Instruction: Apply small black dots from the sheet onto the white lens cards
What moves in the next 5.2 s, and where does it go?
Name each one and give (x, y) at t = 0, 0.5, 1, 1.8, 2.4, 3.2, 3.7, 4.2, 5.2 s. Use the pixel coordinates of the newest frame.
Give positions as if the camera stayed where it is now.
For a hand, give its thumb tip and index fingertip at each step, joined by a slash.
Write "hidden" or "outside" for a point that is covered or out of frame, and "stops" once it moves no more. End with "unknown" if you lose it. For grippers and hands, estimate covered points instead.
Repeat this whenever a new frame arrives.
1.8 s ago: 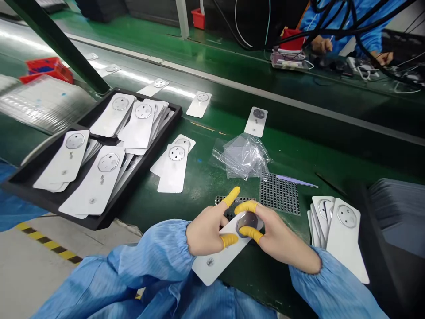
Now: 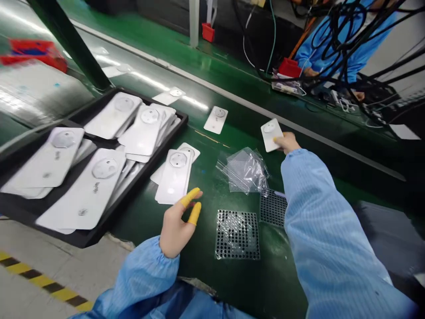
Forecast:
white lens card: (272, 135) (192, 209) (240, 258) (226, 240) (244, 244) (246, 242) (256, 242) (255, 242) (226, 248)
clear sheet of black dots: (237, 235) (236, 233) (239, 232) (236, 229) (254, 222) (254, 222) (254, 222) (254, 222) (240, 220)
left hand: (199, 205)/(199, 188) (180, 202)/(179, 190) (238, 246)/(234, 241) (218, 236)/(219, 229) (229, 255)/(228, 226) (229, 259)/(228, 224) (237, 249)/(234, 217) (245, 245)/(243, 238) (222, 236)/(219, 227)
right hand: (271, 133)/(273, 132) (229, 251)/(232, 241) (239, 252)/(237, 243) (238, 227)/(235, 227) (237, 264)/(230, 244) (241, 265)/(235, 242) (258, 255)/(253, 234) (250, 249)/(259, 230) (245, 244)/(245, 232)

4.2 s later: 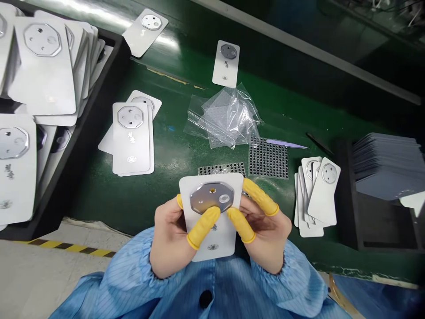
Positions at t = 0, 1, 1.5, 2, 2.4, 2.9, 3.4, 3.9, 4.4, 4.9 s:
white lens card: (212, 219) (195, 214) (207, 223) (177, 196) (219, 222) (220, 220) (223, 223) (214, 220) (320, 193) (328, 194)
clear sheet of black dots: (222, 169) (222, 179) (221, 181) (223, 180) (218, 166) (218, 166) (218, 166) (218, 166) (218, 166) (216, 178)
left hand: (221, 209)/(219, 201) (201, 199)/(201, 190) (211, 208)/(218, 210) (174, 188)/(172, 162) (216, 221)/(215, 206) (216, 224)/(223, 211) (224, 220)/(224, 203) (222, 211)/(215, 206) (189, 189)/(187, 174) (202, 197)/(200, 191)
right hand: (229, 212)/(239, 188) (231, 202)/(227, 191) (227, 210)/(214, 203) (229, 191)/(226, 188) (227, 205)/(217, 196) (227, 226)/(212, 204) (230, 221)/(221, 202) (225, 216)/(232, 172) (329, 178)/(359, 163) (225, 200)/(220, 191)

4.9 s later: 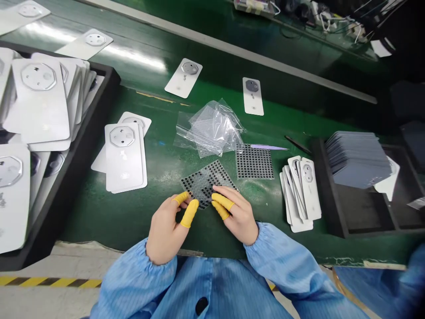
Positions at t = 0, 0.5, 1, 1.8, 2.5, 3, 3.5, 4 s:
white lens card: (252, 96) (252, 96) (252, 96) (259, 89) (224, 213) (220, 212) (216, 210) hidden
clear sheet of black dots: (209, 184) (210, 192) (201, 196) stops
left hand: (195, 204)/(193, 199) (205, 211)/(211, 206) (188, 176)/(173, 150) (271, 90)/(266, 88) (227, 216)/(217, 191) (221, 230)/(216, 204) (213, 225)/(209, 201) unknown
right hand: (217, 205)/(211, 196) (213, 210)/(205, 203) (217, 200)/(213, 200) (247, 189)/(247, 186) (235, 204)/(234, 198) (235, 223)/(226, 204) (226, 222)/(217, 198) (216, 211)/(217, 188)

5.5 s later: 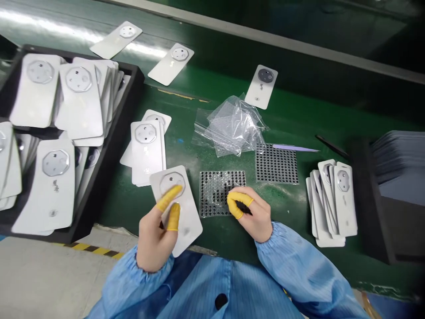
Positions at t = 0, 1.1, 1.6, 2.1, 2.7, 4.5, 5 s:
white lens card: (178, 211) (228, 224) (234, 229) (236, 229) (239, 230) (290, 281) (290, 260)
left hand: (187, 209)/(178, 189) (230, 236)/(233, 214) (239, 230)/(220, 185) unknown
right hand: (232, 200)/(228, 198) (232, 233)/(225, 207) (243, 235)/(233, 201) (241, 237)/(229, 209) (239, 224)/(231, 200) (294, 234)/(269, 206) (275, 230)/(268, 209)

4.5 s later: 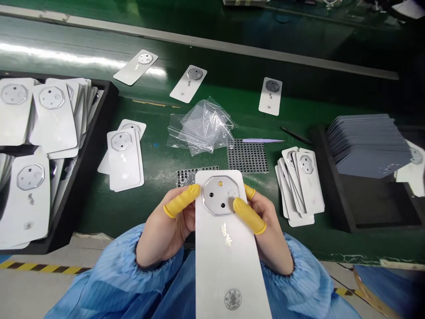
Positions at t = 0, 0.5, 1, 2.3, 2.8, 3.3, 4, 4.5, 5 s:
white lens card: (227, 244) (230, 227) (236, 228) (238, 246) (240, 241) (234, 216) (304, 181) (315, 184) (315, 184)
white lens card: (270, 96) (270, 96) (270, 96) (270, 96) (270, 96) (270, 96) (270, 96) (338, 78) hidden
right hand: (231, 205)/(220, 188) (223, 207)/(222, 192) (229, 230)/(256, 194) (243, 211)/(228, 201) (248, 214)/(232, 196) (234, 221)/(249, 194) (315, 168)/(327, 155) (271, 198)/(278, 176) (210, 213)/(202, 204)

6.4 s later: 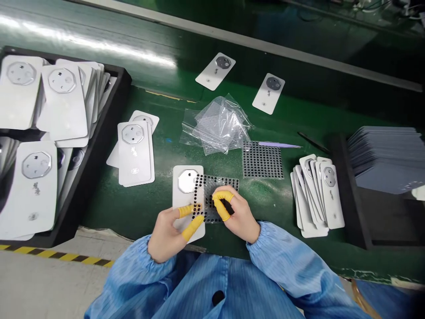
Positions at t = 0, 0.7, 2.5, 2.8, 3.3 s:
white lens card: (189, 203) (208, 209) (148, 201) (189, 230) (199, 232)
clear sheet of black dots: (216, 198) (232, 197) (214, 199) (216, 195) (216, 191)
left hand: (196, 217)/(198, 207) (216, 227)/(194, 191) (160, 191)/(146, 169) (202, 210)/(203, 203) (207, 215)/(217, 210)
right hand: (217, 204)/(213, 203) (217, 224)/(210, 206) (216, 215)/(212, 197) (224, 215)/(217, 201) (218, 212)/(209, 205)

